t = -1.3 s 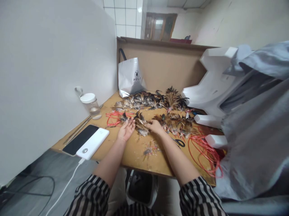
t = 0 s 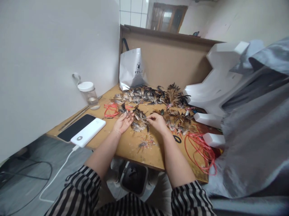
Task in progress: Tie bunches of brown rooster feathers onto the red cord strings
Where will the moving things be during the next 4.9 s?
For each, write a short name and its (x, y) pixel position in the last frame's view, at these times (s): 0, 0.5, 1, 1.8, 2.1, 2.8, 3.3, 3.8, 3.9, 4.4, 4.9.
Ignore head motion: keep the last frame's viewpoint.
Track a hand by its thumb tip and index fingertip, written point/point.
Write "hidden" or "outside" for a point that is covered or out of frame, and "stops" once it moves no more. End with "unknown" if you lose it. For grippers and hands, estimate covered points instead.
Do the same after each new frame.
fanned bunch of brown rooster feathers: (124, 109) (126, 110) (134, 113) (135, 114) (136, 114) (131, 112) (132, 112) (133, 113) (134, 113) (133, 112) (128, 110)
single brown feather with pale base: hidden hidden hidden hidden hidden (146, 118) (145, 117) (139, 114) stops
left hand: (127, 114)/(128, 112) (128, 115)/(129, 113) (135, 118)/(137, 118) (138, 121)/(139, 122) (139, 121)/(139, 123) (135, 117)/(136, 119) (136, 118)/(137, 119) (137, 119)/(139, 120) (138, 120)/(139, 121) (136, 119)/(138, 119) (132, 116)/(133, 115)
right hand: (148, 119)/(147, 119) (146, 123)/(145, 124) (142, 116)/(142, 117) (139, 118)/(139, 119) (139, 117)/(141, 119) (148, 120)/(147, 120) (149, 117)/(148, 118) (140, 119)/(139, 120) (140, 120)/(138, 122) (140, 119)/(139, 119) (142, 117)/(140, 118)

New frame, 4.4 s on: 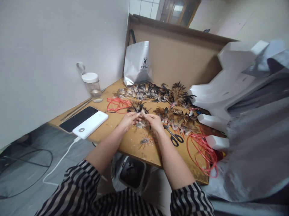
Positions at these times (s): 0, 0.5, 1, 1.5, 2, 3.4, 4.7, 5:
left hand: (140, 115)/(141, 115) (136, 111)/(137, 111) (139, 114)/(141, 113) (140, 114)/(142, 114) (142, 118)/(143, 119) (141, 115)/(141, 116) (142, 115)/(142, 116) (143, 117)/(143, 119)
right hand: (145, 115)/(142, 115) (146, 113)/(143, 115) (142, 117)/(140, 118) (146, 114)/(146, 115) (143, 116)/(144, 117) (154, 120)/(153, 122) (143, 116)/(143, 116) (144, 116)/(145, 117)

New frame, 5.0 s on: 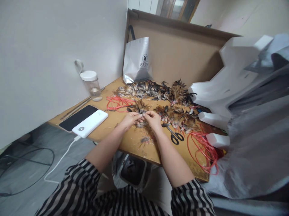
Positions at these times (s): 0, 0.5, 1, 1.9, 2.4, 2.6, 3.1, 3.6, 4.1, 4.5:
fanned bunch of brown rooster feathers: (140, 108) (140, 108) (140, 108) (135, 106) (135, 106) (137, 107) (140, 109) (141, 108) (137, 106) (132, 104)
left hand: (143, 116)/(143, 118) (143, 116)/(143, 118) (143, 116)/(143, 119) (139, 112)/(140, 113) (139, 112)/(140, 112) (141, 114)/(143, 115) (142, 116)/(144, 118) (144, 117)/(144, 120) (141, 113)/(142, 114) (136, 109)/(137, 109)
right hand: (144, 114)/(145, 115) (144, 114)/(145, 115) (145, 114)/(145, 115) (143, 128)/(141, 128) (147, 116)/(146, 116) (148, 113)/(148, 114) (145, 113)/(145, 113) (144, 113)/(145, 115) (148, 112)/(147, 112) (148, 120)/(147, 121)

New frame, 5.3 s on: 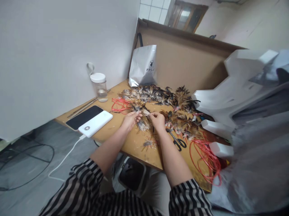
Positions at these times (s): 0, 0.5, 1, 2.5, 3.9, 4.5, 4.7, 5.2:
fanned bunch of brown rooster feathers: (136, 107) (141, 108) (141, 110) (141, 110) (144, 112) (147, 111) (146, 112) (138, 106)
left hand: (139, 112)/(141, 112) (143, 115)/(145, 115) (143, 115)/(145, 116) (144, 115)/(144, 119) (147, 121)/(146, 125) (146, 121)/(147, 123) (146, 121)/(146, 124) (140, 112)/(141, 113)

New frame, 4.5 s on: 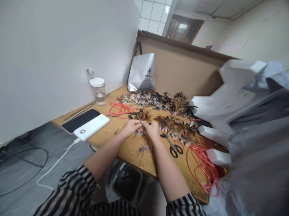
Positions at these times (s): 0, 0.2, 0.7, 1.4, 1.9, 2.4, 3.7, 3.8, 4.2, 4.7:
fanned bunch of brown rooster feathers: (144, 116) (143, 116) (135, 111) (134, 111) (134, 111) (139, 115) (141, 116) stops
left hand: (143, 125)/(143, 128) (143, 126)/(143, 129) (137, 116)/(138, 117) (136, 117)/(137, 117) (136, 117)/(137, 117) (140, 121)/(142, 122) (142, 122)/(141, 126) stops
right hand: (142, 121)/(143, 125) (142, 122)/(143, 124) (146, 122)/(146, 123) (136, 132)/(138, 135) (142, 127)/(142, 128) (146, 120)/(146, 121) (143, 121)/(144, 124) stops

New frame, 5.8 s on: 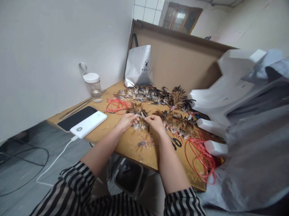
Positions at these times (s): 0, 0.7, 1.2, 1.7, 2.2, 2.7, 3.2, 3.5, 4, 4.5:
left hand: (138, 116)/(139, 117) (138, 116)/(139, 117) (139, 117)/(140, 119) (141, 120)/(142, 122) (140, 119)/(139, 122) (141, 119)/(140, 123) (142, 120)/(142, 123) (140, 118)/(141, 121) (136, 113)/(137, 113) (137, 114)/(138, 115)
right hand: (145, 119)/(145, 121) (145, 126)/(144, 127) (147, 121)/(147, 121) (144, 118)/(144, 118) (141, 118)/(142, 119) (141, 117)/(143, 118) (142, 117)/(144, 120) (144, 116)/(144, 118) (146, 122)/(146, 122) (150, 116)/(150, 118)

